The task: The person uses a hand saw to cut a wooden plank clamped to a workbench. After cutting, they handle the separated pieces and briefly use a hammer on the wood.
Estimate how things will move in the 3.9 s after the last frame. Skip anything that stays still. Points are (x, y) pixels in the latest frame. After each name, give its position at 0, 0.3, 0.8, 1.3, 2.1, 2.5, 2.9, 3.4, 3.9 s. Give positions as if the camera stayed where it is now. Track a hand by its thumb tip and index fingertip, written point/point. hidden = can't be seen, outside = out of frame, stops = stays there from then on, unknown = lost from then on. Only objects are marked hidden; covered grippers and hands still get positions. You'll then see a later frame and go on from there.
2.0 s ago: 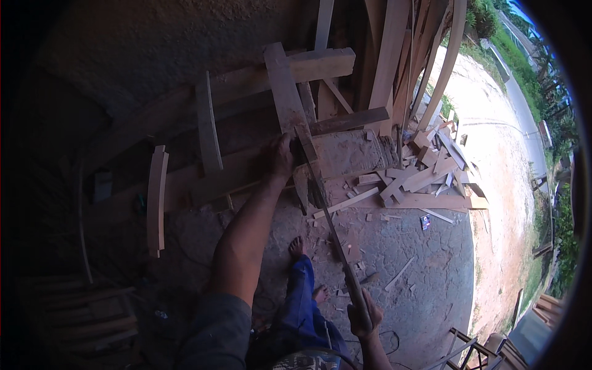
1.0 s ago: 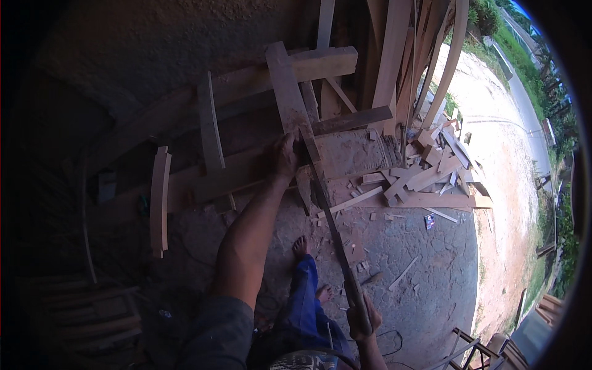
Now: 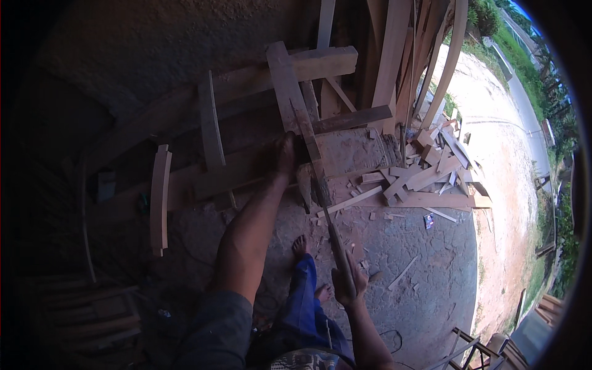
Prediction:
hand saw: (326, 205) (329, 229) (332, 239) (326, 212) (319, 172) (326, 192) (326, 190) (327, 192) (405, 162)
short wooden rail with tenons: (312, 151) (309, 151) (313, 152) (309, 143) (302, 141) (304, 144) (305, 144) (296, 141) (303, 147)
left hand: (292, 142)/(292, 140) (291, 140)/(290, 141) (289, 138)/(289, 136) (285, 139)/(290, 134) (285, 136)/(282, 137) (292, 138)/(284, 140) (292, 145)/(284, 143) (286, 145)/(280, 144) (311, 141)/(304, 138)
right hand: (336, 272)/(347, 252) (337, 286)/(350, 269) (339, 298)/(351, 282) (332, 270)/(343, 248) (326, 241)/(338, 218) (328, 254)/(340, 230) (325, 251)/(336, 226) (328, 260)/(340, 235) (378, 258)/(398, 232)

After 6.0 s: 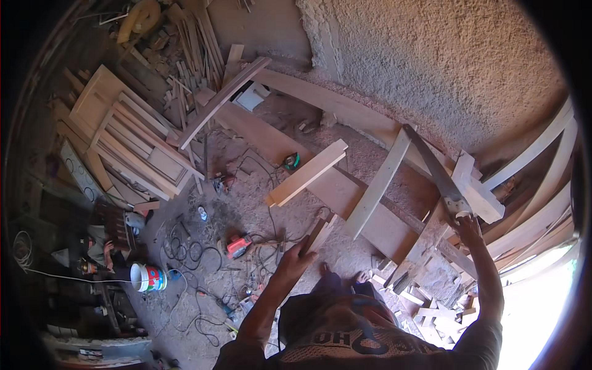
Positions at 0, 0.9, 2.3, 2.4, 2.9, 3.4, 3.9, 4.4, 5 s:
short wooden rail with tenons: (317, 236) (351, 207) (338, 128) (327, 126) (308, 111) (309, 110) (301, 112) stops
short wooden rail with tenons: (308, 173) (315, 170) (326, 131) (315, 128) (296, 114) (298, 110) hidden hidden hidden
long wooden plank: (227, 102) (227, 102) (227, 102) (227, 102) (227, 102) (227, 102) (227, 102) (227, 102) (240, 96)
left hand: (315, 256)/(308, 238) (299, 196)/(290, 180) (284, 148)/(285, 143) (262, 138)/(260, 135) (232, 118)/(231, 117) (233, 140)/(233, 139) (230, 139)/(229, 138) (224, 107)/(222, 104) (233, 98)/(230, 97)
right hand: (460, 227)/(447, 219) (347, 248)/(362, 220) (325, 148)/(336, 136) (315, 144)/(332, 130) (293, 133)/(308, 117) (296, 125)/(309, 109) (289, 124)/(304, 110) (261, 112)/(271, 110) (246, 98)/(244, 102)

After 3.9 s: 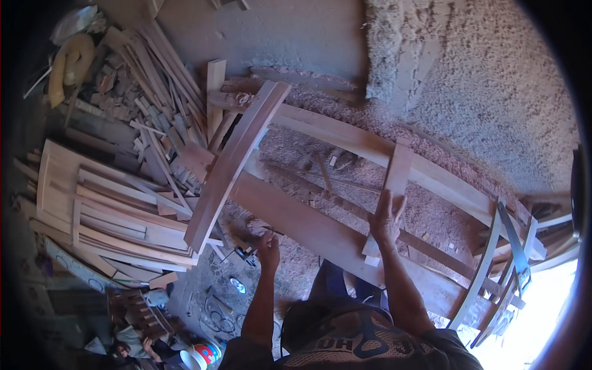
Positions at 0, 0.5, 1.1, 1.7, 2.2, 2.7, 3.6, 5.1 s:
short wooden rail with tenons: (390, 199) (392, 201) (392, 201) (392, 201) (392, 201) (392, 198) (416, 339) outside
short wooden rail with tenons: hidden hidden hidden hidden (383, 202) hidden hidden (420, 366)
long wooden plank: (228, 160) (235, 157) (237, 151) (278, 149) (326, 164) (317, 159) (399, 225) (440, 292)
long wooden plank: (240, 166) (240, 166) (256, 155) (284, 154) (332, 174) (330, 172) (399, 240) (437, 306)
left hand: (273, 237)/(269, 232) (236, 176)/(228, 170) (242, 157)/(234, 151) (273, 162)/(282, 170) (298, 202)/(307, 172) (288, 215)/(292, 190) (361, 239)/(374, 216) (424, 314)/(445, 296)
right hand: (372, 216)/(390, 191) (314, 191)/(324, 181) (265, 154)/(261, 157) (287, 162)/(296, 160) (314, 164)/(352, 178) (373, 208)/(403, 204) (395, 341)/(404, 337) outside/(399, 361)

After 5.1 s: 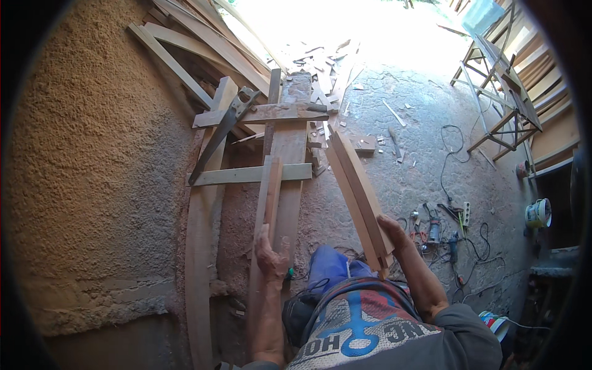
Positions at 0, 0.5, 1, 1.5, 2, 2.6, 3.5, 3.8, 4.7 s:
short wooden rail with tenons: (363, 196) (286, 164) (242, 141) (262, 137) (245, 159) (276, 109) (284, 117) stops
short wooden rail with tenons: (348, 203) (274, 171) (232, 152) (270, 303) (312, 339) (292, 352) (246, 192) (249, 199) (247, 224)
long wooden plank: (260, 236) (249, 259) stops
long wooden plank: (270, 236) (255, 259) stops
left hand: (287, 239)/(264, 225) (282, 171)/(293, 163) (225, 157)/(234, 154) (247, 328)/(248, 323) (305, 365)/(303, 362) (279, 367)/outside (258, 193)/(249, 204) (237, 194)/(245, 194) (231, 248)/(237, 264)
right hand: (377, 218)/(363, 217) (311, 192)/(307, 171) (280, 153)/(266, 132) (295, 133)/(273, 130) (281, 153)/(258, 148) (298, 116)/(287, 95) (289, 125)/(273, 110) (276, 159)/(262, 155) (276, 180)/(262, 181)

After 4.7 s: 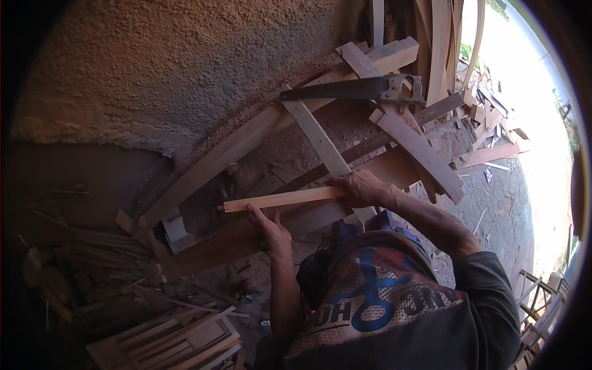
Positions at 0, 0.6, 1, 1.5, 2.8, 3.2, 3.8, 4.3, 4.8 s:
short wooden rail with tenons: (282, 199) (292, 211) (291, 211) (296, 208) stops
green tape measure: (272, 238) (272, 238) (260, 246) (243, 246) hidden hidden hidden hidden hidden
left hand: (249, 207)/(246, 207) (281, 234)/(250, 235) (269, 243)/(245, 243) (253, 237)/(231, 233) (309, 212)/(307, 200) (308, 212)/(306, 201) (305, 215)/(309, 194) (317, 208)/(317, 197) (316, 208)/(316, 197)
right hand: (340, 201)/(332, 185) (340, 202)/(325, 189) (347, 193)/(332, 182) (365, 186)/(353, 160) (317, 209)/(319, 196) (317, 213)/(320, 196) stops

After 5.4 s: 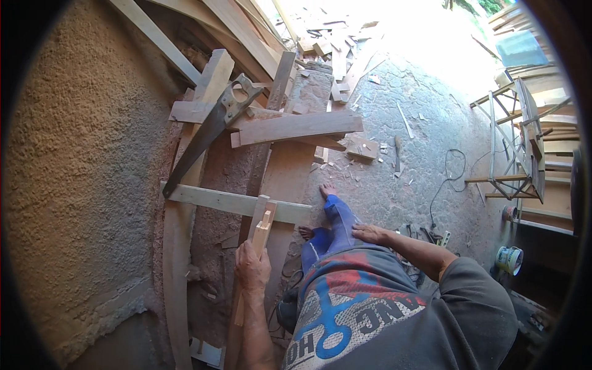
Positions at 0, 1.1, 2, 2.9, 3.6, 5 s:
short wooden rail with tenons: (254, 259) (252, 263) (255, 257) (256, 256) (219, 275) (208, 330)
green pencil: hidden (384, 233) (290, 228) (289, 221) hidden hidden
left hand: (264, 250)/(252, 242) (265, 250)/(252, 240) (265, 249)/(253, 241) (266, 249)/(253, 241) (225, 270)/(208, 263) unknown
right hand: (353, 235)/(351, 226) (386, 215)/(384, 218) (277, 225)/(280, 221) (275, 218)/(278, 218) (364, 242)/(357, 231) (254, 318)/(219, 313)

